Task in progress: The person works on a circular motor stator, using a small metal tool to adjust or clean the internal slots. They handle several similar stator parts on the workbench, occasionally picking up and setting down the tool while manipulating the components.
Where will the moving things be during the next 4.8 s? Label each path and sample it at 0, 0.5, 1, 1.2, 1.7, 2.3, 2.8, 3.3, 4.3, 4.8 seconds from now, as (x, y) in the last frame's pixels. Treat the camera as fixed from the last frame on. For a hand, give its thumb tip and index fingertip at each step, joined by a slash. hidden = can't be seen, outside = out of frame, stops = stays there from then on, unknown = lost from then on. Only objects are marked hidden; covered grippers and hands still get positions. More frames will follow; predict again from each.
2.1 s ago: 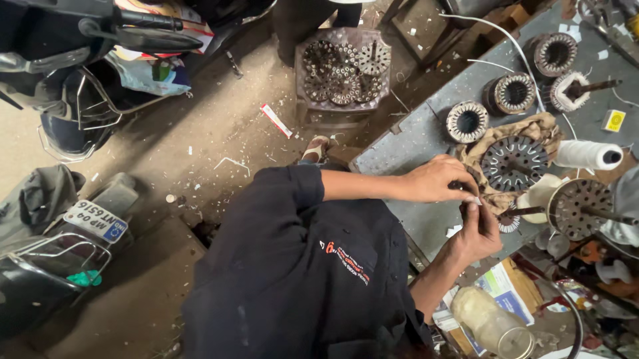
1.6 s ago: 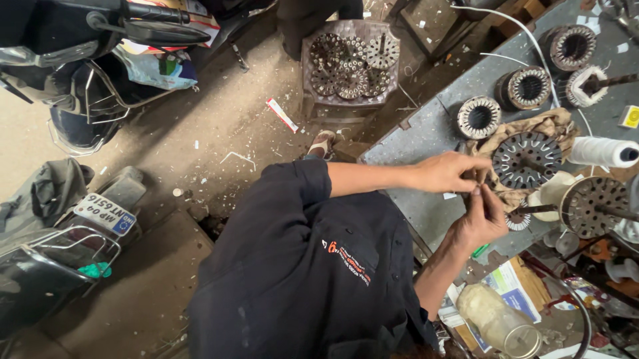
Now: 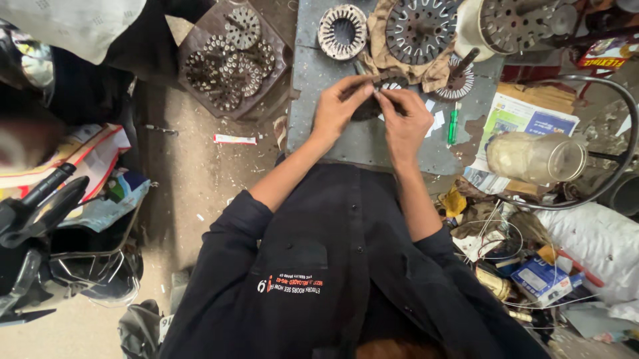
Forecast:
dark slotted stator with shaft: (377, 95) (367, 96) (355, 90) (353, 110) (366, 113) (361, 140) (361, 140) (385, 113) (386, 102) (395, 108)
small white insulation paper piece: hidden hidden (414, 80) (407, 77) (406, 77) (403, 76) (409, 95) (402, 108) (385, 96) hidden
left hand: (369, 88)/(372, 79) (367, 90)/(360, 72) (375, 66)/(367, 36) (381, 81)/(370, 43) (407, 83)/(405, 67) (404, 86)/(403, 73) (411, 87)/(416, 77) (377, 104)/(383, 85) (377, 100)/(379, 85) (388, 97)/(383, 81)
right hand: (381, 95)/(386, 91) (380, 115)/(392, 103) (406, 82)/(414, 76) (406, 84)/(416, 66) (401, 84)/(402, 69) (404, 81)/(406, 68) (401, 106)/(409, 87) (406, 114)/(412, 107) (392, 100)/(396, 94) (442, 116)/(446, 113)

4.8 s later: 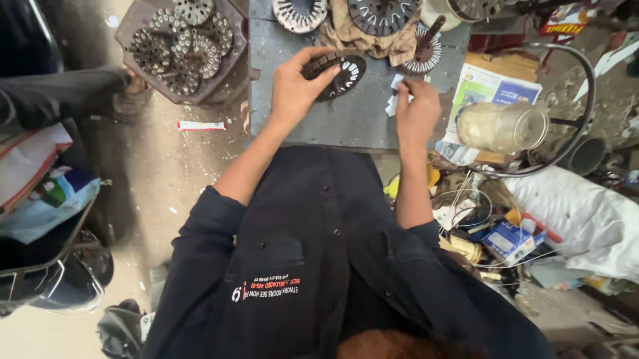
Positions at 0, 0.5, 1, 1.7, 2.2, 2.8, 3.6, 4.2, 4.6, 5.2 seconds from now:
dark slotted stator with shaft: (334, 76) (343, 73) (344, 91) (329, 78) (344, 69) (346, 65) (348, 68) (365, 66) (355, 72) (355, 72)
small white insulation paper piece: (397, 82) (376, 86) (366, 65) (359, 58) (347, 62) (348, 54) hidden hidden hidden hidden
small white insulation paper piece: hidden hidden hidden hidden hidden hidden (402, 105) (389, 78) (369, 67) (361, 56)
left hand: (336, 65)/(329, 48) (346, 63)/(336, 38) (356, 76)/(353, 61) (342, 68)/(340, 40) (338, 57)/(343, 48) (340, 58)/(342, 47) (349, 65)/(343, 41) (370, 70)/(366, 48) (365, 69)/(364, 55) (354, 55)/(355, 50)
right hand: (401, 81)/(405, 77) (376, 86)/(383, 75) (371, 68)/(372, 53) (366, 68)/(373, 58) (351, 70)/(356, 62) (353, 60)/(357, 56) (397, 109)/(410, 100) (389, 83)/(391, 76) (375, 71)/(374, 57) (368, 59)/(369, 45)

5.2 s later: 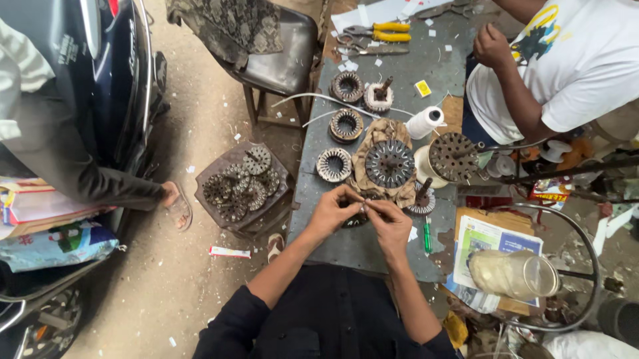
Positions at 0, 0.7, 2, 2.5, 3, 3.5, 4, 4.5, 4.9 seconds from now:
small white insulation paper piece: (363, 205) (382, 210) hidden hidden hidden hidden hidden hidden hidden
small white insulation paper piece: hidden hidden hidden (399, 244) (367, 221) (349, 223) (359, 208) (352, 199) (351, 202)
left hand: (359, 204)/(360, 201) (351, 207)/(354, 196) (355, 208)/(353, 197) (360, 210)/(356, 191) (364, 224)/(364, 219) (346, 220)/(345, 219) (335, 202)/(333, 191) (345, 200)/(349, 196) (348, 202)/(350, 194)
right hand: (368, 208)/(369, 199) (384, 214)/(388, 210) (411, 236)/(414, 230) (394, 250)/(402, 241) (371, 228)/(371, 224) (353, 222)/(351, 215) (359, 212)/(363, 205) (354, 206)/(358, 201) (356, 206)/(361, 204)

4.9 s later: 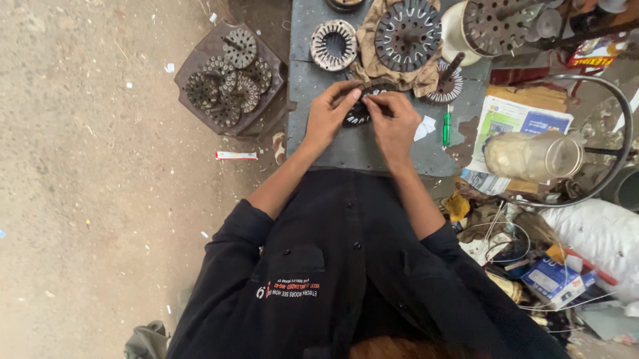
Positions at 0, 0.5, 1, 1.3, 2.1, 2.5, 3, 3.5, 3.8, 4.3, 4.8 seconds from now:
dark slotted stator with shaft: (365, 104) (364, 103) (363, 102) (368, 106) (367, 108) (377, 110) (386, 111) (389, 117) stops
small white insulation paper piece: hidden hidden hidden hidden (416, 131) (414, 142) (397, 149) (403, 167) (392, 140) (353, 144) (387, 128)
left hand: (357, 96)/(359, 84) (361, 99)/(360, 83) (362, 100)/(359, 84) (365, 100)/(362, 85) (372, 106)/(365, 88) (381, 108)/(376, 90) (389, 107)/(385, 89) (393, 114)/(391, 91) (381, 135)/(382, 122) (355, 140)/(352, 137) (361, 116)/(359, 100)
right hand: (369, 100)/(374, 98) (371, 100)/(375, 97) (368, 98)/(373, 97) (397, 112)/(400, 107) (422, 141)/(427, 137) (416, 142)/(427, 135) (394, 163)/(402, 148) (402, 172)/(410, 163) (397, 145)/(402, 137) (360, 143)/(361, 135) (386, 134)/(393, 127)

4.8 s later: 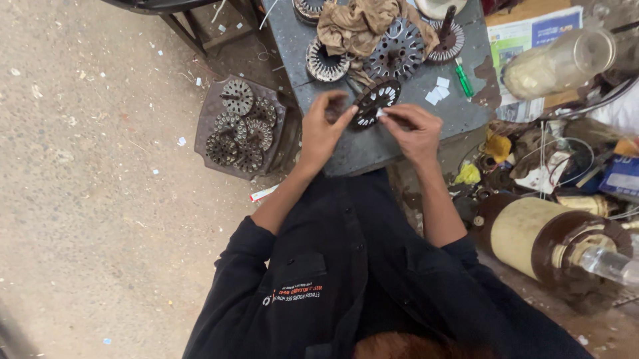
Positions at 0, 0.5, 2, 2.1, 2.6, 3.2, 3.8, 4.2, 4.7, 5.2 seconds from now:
dark slotted stator with shaft: (375, 104) (366, 103) (373, 104) (372, 104) (376, 97) (376, 97) (366, 104) (372, 102) (370, 99) (362, 101)
small white insulation paper piece: (380, 113) (362, 103) hidden hidden hidden hidden hidden hidden hidden hidden
small white insulation paper piece: hidden (425, 99) (430, 99) (428, 99) (413, 106) (366, 124) (370, 106) (369, 98) (376, 95) (363, 94)
left hand: (354, 111)/(347, 99) (355, 102)/(356, 92) (374, 99)/(366, 81) (373, 99)/(366, 81) (365, 109)/(360, 97) (362, 126)/(359, 123) (345, 99)/(343, 89) (360, 92)/(364, 87) (363, 98)/(362, 83) (359, 96)/(359, 83)
right hand: (381, 118)/(385, 109) (367, 107)/(370, 100) (425, 105)/(430, 91) (425, 105)/(430, 92) (414, 109)/(417, 100) (367, 126)/(367, 117) (375, 109)/(377, 101) (370, 103)/(377, 90) (384, 97)/(389, 91) (372, 95)/(374, 86)

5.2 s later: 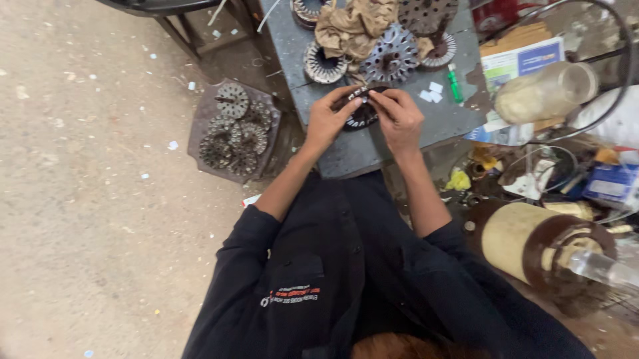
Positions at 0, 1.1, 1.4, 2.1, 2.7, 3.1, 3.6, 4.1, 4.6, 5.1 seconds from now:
dark slotted stator with shaft: (361, 107) (371, 112) (374, 107) (374, 103) (369, 109) (373, 105) (376, 106) (385, 129) (333, 108) outside
small white insulation paper piece: (426, 96) (431, 101) (430, 106) (362, 133) (362, 109) (378, 97) (381, 98) hidden hidden hidden
left hand: (359, 102)/(359, 89) (371, 108)/(362, 92) (366, 110)/(358, 93) (358, 131)/(356, 129) (350, 104)/(353, 97) (359, 97)/(363, 92) (365, 98)/(367, 89) (376, 138)/(379, 125) (299, 145)/(293, 127) (243, 160)/(240, 154)
right hand: (372, 101)/(375, 92) (435, 104)/(444, 101) (430, 110)/(436, 99) (367, 131)/(365, 125) (367, 112)/(370, 106) (375, 106)/(382, 98) (386, 101)/(389, 96) (415, 95)/(419, 78) (340, 66)/(338, 61) outside

